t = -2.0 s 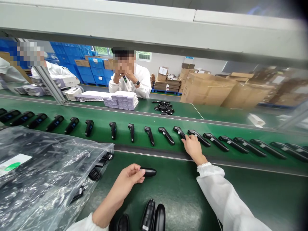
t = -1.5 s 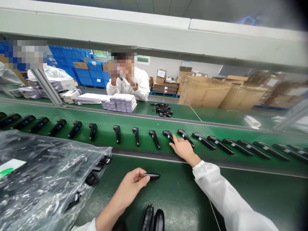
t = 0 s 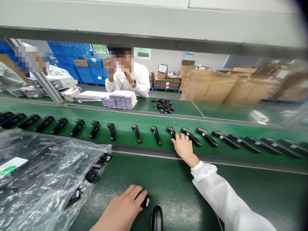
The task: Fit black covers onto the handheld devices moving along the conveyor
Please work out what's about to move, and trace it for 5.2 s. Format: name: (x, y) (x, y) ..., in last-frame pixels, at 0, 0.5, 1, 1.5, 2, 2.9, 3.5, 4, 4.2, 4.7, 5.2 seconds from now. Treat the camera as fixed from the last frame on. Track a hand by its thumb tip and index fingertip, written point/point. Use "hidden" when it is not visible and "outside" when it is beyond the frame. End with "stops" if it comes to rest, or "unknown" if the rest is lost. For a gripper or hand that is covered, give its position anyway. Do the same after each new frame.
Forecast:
black plastic cover: (144, 200) (163, 145) (170, 136) hidden hidden hidden hidden hidden hidden hidden hidden
black plastic cover: (157, 219) (157, 219) (149, 186) (154, 179) (166, 139) (176, 135) hidden hidden hidden hidden hidden
black plastic cover: hidden hidden hidden (145, 188) (138, 176) (135, 164) (160, 143) (164, 135) hidden hidden hidden
black plastic cover: hidden hidden hidden hidden hidden hidden hidden hidden (134, 182) (157, 143) (162, 135)
black plastic cover: hidden hidden hidden hidden hidden hidden hidden hidden hidden (121, 193) (122, 177)
left hand: (138, 207)/(149, 195) (159, 201)/(156, 185) (146, 197)/(152, 177) (154, 191)/(154, 193) (145, 180)/(143, 169) (136, 166)/(138, 164) (144, 213)/(146, 189) unknown
right hand: (174, 139)/(175, 135) (162, 148)/(159, 141) (171, 138)/(171, 135) (151, 192)/(141, 178) (168, 137)/(167, 138) (176, 137)/(179, 135) (158, 145)/(157, 143) (165, 138)/(166, 135) (161, 140)/(162, 135) (153, 144)/(151, 141) (163, 138)/(165, 137)

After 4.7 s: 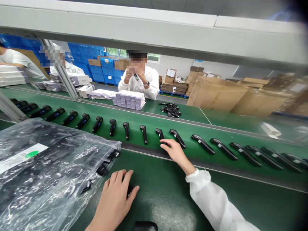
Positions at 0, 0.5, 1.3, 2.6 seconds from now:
black plastic cover: (165, 145) (169, 137) hidden hidden
black plastic cover: (129, 189) (130, 173) (151, 175) hidden
left hand: (137, 184)/(135, 173) (133, 179)/(133, 171) (151, 168)/(148, 168) (144, 189)/(148, 177)
right hand: (161, 145)/(159, 142) (169, 141)/(171, 140) (151, 176)/(146, 172) (148, 182)/(141, 174)

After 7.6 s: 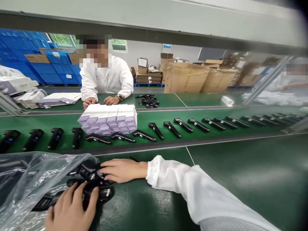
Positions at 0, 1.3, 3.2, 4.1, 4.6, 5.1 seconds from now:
black plastic cover: hidden hidden (152, 164) (154, 164) (171, 151) (188, 132)
right hand: (103, 180)/(98, 173) (191, 128)/(190, 124) (194, 133)/(188, 129) (190, 134)/(183, 130) (189, 137)/(184, 130) (187, 135)/(183, 131)

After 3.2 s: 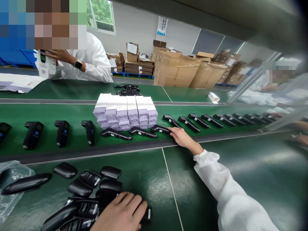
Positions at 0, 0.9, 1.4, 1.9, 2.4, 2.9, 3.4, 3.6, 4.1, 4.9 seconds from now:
black plastic cover: (111, 172) (113, 172) (133, 158) (157, 134) (157, 132) hidden hidden hidden hidden hidden
black plastic cover: hidden hidden hidden hidden (122, 172) (131, 163) (161, 139) (166, 145) (159, 129) hidden
black plastic cover: hidden hidden hidden hidden hidden (81, 180) (92, 172) (97, 161) (112, 151) (150, 131)
black plastic cover: (65, 170) (65, 170) (65, 170) (65, 170) (65, 170) (65, 170) (65, 170) (65, 170) (65, 170) (97, 163)
left hand: (138, 220)/(149, 208) (106, 174)/(115, 165) (133, 161)/(134, 153) (124, 176)/(129, 161) (120, 174)/(121, 172) (124, 170)/(129, 160) (90, 173)/(94, 171) (94, 165)/(98, 157) (119, 151)/(122, 145) (83, 167)/(91, 150)
right hand: (170, 133)/(166, 128) (165, 134)/(159, 129) (161, 138)/(158, 129) (156, 138)/(153, 131) (159, 134)/(158, 130) (132, 162)/(128, 160) (161, 142)/(157, 137) (170, 147)/(166, 144) (162, 134)/(161, 127) (152, 133)/(148, 129)

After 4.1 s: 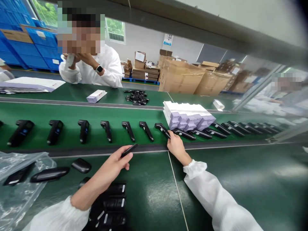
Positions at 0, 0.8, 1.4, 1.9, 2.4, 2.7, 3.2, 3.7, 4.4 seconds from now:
black plastic cover: (129, 151) (160, 134) hidden hidden hidden hidden hidden hidden hidden
black plastic cover: (81, 166) (110, 162) (131, 159) (159, 135) hidden hidden hidden hidden hidden
black plastic cover: (50, 174) (50, 174) (50, 174) (58, 173) (123, 159) (144, 155) (160, 132) hidden hidden
black plastic cover: hidden hidden hidden hidden hidden (132, 159) (127, 153) (139, 145) hidden
black plastic cover: hidden hidden hidden hidden hidden hidden (85, 185) (85, 185) (119, 168)
left hand: (134, 151)/(134, 146) (100, 165)/(106, 149) (126, 165)/(131, 156) (42, 184)/(50, 172) (120, 163)/(122, 155) (129, 163)/(132, 157) (126, 158)/(129, 155) (134, 167)/(135, 156) (118, 164)/(120, 164)
right hand: (170, 139)/(168, 131) (161, 137)/(158, 133) (137, 158)/(134, 145) (161, 137)/(160, 129) (150, 142)/(150, 133) (144, 155)/(141, 153) (161, 135)/(161, 131) (140, 146)/(138, 143) (137, 155)/(132, 141)

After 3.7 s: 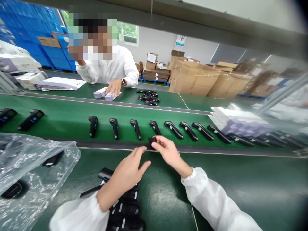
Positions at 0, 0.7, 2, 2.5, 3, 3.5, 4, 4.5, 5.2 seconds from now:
black plastic cover: (106, 175) (134, 162) hidden hidden hidden hidden hidden hidden hidden
black plastic cover: hidden hidden (124, 163) (158, 136) (159, 132) hidden hidden hidden hidden
black plastic cover: hidden hidden hidden (112, 187) (113, 187) (120, 176) (141, 147) (163, 133) hidden
black plastic cover: hidden hidden hidden hidden hidden hidden hidden (111, 185) (104, 170)
left hand: (148, 163)/(148, 153) (134, 158)/(135, 159) (126, 164)/(127, 161) (110, 192)/(117, 181) (112, 171)/(115, 172) (113, 181)/(119, 177) (122, 166)/(123, 158) (113, 189)/(115, 183) (100, 174)/(103, 175)
right hand: (153, 144)/(151, 141) (150, 152)/(146, 138) (152, 139)/(153, 131) (155, 138)/(155, 136) (159, 134)/(160, 127) (138, 165)/(131, 162) (143, 149)/(141, 145) (166, 135)/(165, 130) (108, 169)/(102, 168)

